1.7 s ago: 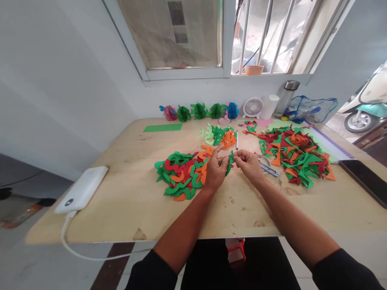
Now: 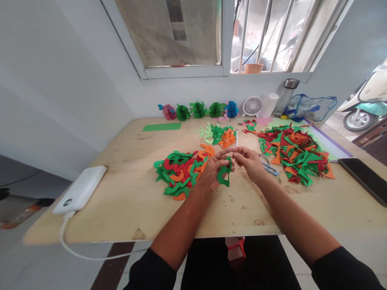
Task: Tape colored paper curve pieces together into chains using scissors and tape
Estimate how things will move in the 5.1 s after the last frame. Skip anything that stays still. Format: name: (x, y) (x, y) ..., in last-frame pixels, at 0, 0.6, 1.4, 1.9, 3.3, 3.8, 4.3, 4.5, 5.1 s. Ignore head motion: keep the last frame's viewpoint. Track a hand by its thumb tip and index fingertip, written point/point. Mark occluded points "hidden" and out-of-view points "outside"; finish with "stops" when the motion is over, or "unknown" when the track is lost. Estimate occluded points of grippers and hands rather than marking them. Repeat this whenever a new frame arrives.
green paper curve chain: (224, 172) (225, 173) (226, 166) (227, 167) (229, 167) (228, 168) (223, 163) (224, 162) (227, 168)
left hand: (230, 162)/(234, 150) (233, 163)/(235, 148) (226, 158)/(221, 144) stops
right hand: (233, 155)/(231, 152) (233, 153)/(234, 156) (232, 154)/(234, 157) (229, 160)/(230, 161) (230, 160)/(231, 161) (230, 160)/(230, 162) (229, 158)/(227, 163) (230, 158)/(227, 162) (230, 158)/(229, 159)

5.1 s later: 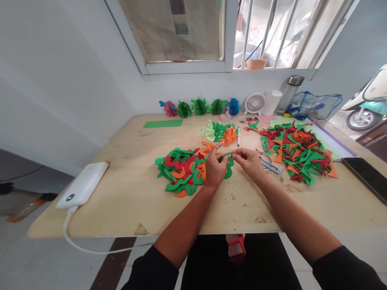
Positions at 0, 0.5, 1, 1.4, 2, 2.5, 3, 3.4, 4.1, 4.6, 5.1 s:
left hand: (228, 157)/(224, 143) (232, 158)/(229, 144) (237, 156)/(227, 145) (236, 158)/(229, 145) stops
right hand: (232, 155)/(231, 157) (234, 155)/(235, 158) (234, 153)/(236, 156) (233, 153)/(237, 158) (257, 141)/(255, 143) (260, 155)/(256, 154) (258, 156)/(255, 155) (260, 157)/(255, 155) (258, 156)/(255, 155) stops

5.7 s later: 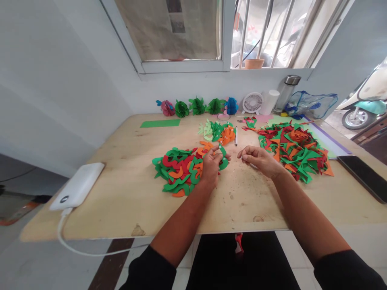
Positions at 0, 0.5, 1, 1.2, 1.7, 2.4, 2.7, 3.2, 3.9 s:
green paper curve chain: (224, 158) (225, 157) (225, 156) (225, 156) (225, 157) (227, 158) (228, 152) stops
left hand: (225, 153)/(221, 146) (227, 153)/(223, 145) (224, 152)/(222, 146) (224, 152)/(222, 146) (224, 153)/(222, 147) (231, 153)/(226, 146) (235, 157)/(225, 144) (233, 157)/(225, 143) (236, 159)/(226, 146)

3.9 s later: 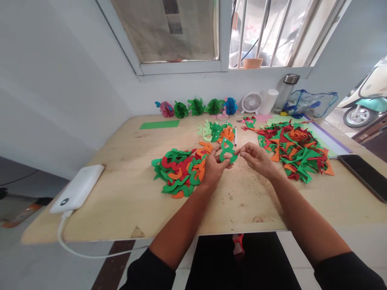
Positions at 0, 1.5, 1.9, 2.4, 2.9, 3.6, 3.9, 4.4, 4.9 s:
right hand: (240, 153)/(243, 157) (233, 154)/(236, 157) stops

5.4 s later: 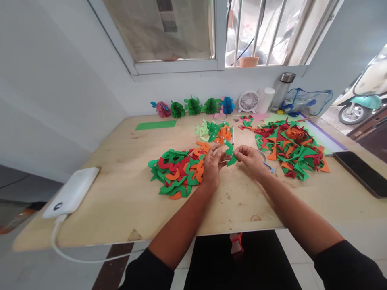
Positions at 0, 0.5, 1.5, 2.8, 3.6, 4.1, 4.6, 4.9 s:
green paper curve chain: (230, 154) (226, 157) (226, 164) (229, 134) hidden hidden hidden hidden
orange paper curve piece: (203, 147) (203, 147) (203, 147) (203, 147) (205, 148) (209, 150) (212, 152) (212, 149)
left hand: (223, 150)/(221, 145) (229, 156)/(219, 147) (223, 151)/(221, 157) (221, 152)/(218, 155) (204, 151)/(207, 149) unknown
right hand: (232, 152)/(236, 155) (232, 153)/(232, 159) (226, 166)/(232, 168) (229, 134)/(233, 140) (227, 170)/(224, 168) (228, 174)/(224, 173) (229, 172)/(224, 172) (229, 168)/(225, 167)

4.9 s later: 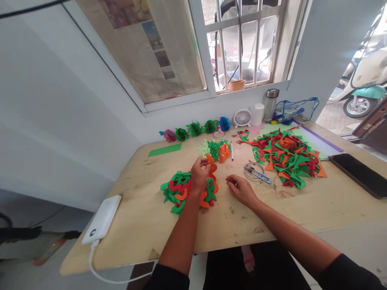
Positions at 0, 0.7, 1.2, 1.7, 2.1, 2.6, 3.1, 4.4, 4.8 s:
orange paper curve piece: (212, 168) (232, 174) (231, 174) (231, 179) (233, 174) (225, 180) stops
small blue-handled scissors: (259, 176) (259, 176) (259, 176) (252, 170) (252, 170) (267, 163) (269, 161) (277, 158) (275, 159)
thin tape roll: (254, 172) (254, 172) (254, 172) (254, 172) (254, 172) (253, 172) (243, 162) (240, 159) (241, 160)
left hand: (213, 166)/(210, 164) (233, 169)/(232, 169) (233, 169)/(234, 170) (231, 177)/(231, 181) (232, 174)/(234, 171) (250, 180)/(254, 181) (246, 173)/(247, 172) (244, 170)/(245, 163) (244, 171)/(246, 163)
right hand: (229, 184)/(226, 182) (238, 171)/(236, 174) (234, 173)/(233, 175) (252, 166)/(250, 166) (251, 172)/(251, 169) (267, 154)/(265, 153) (262, 157)/(260, 156) (268, 152)/(270, 156) (266, 154)/(266, 155)

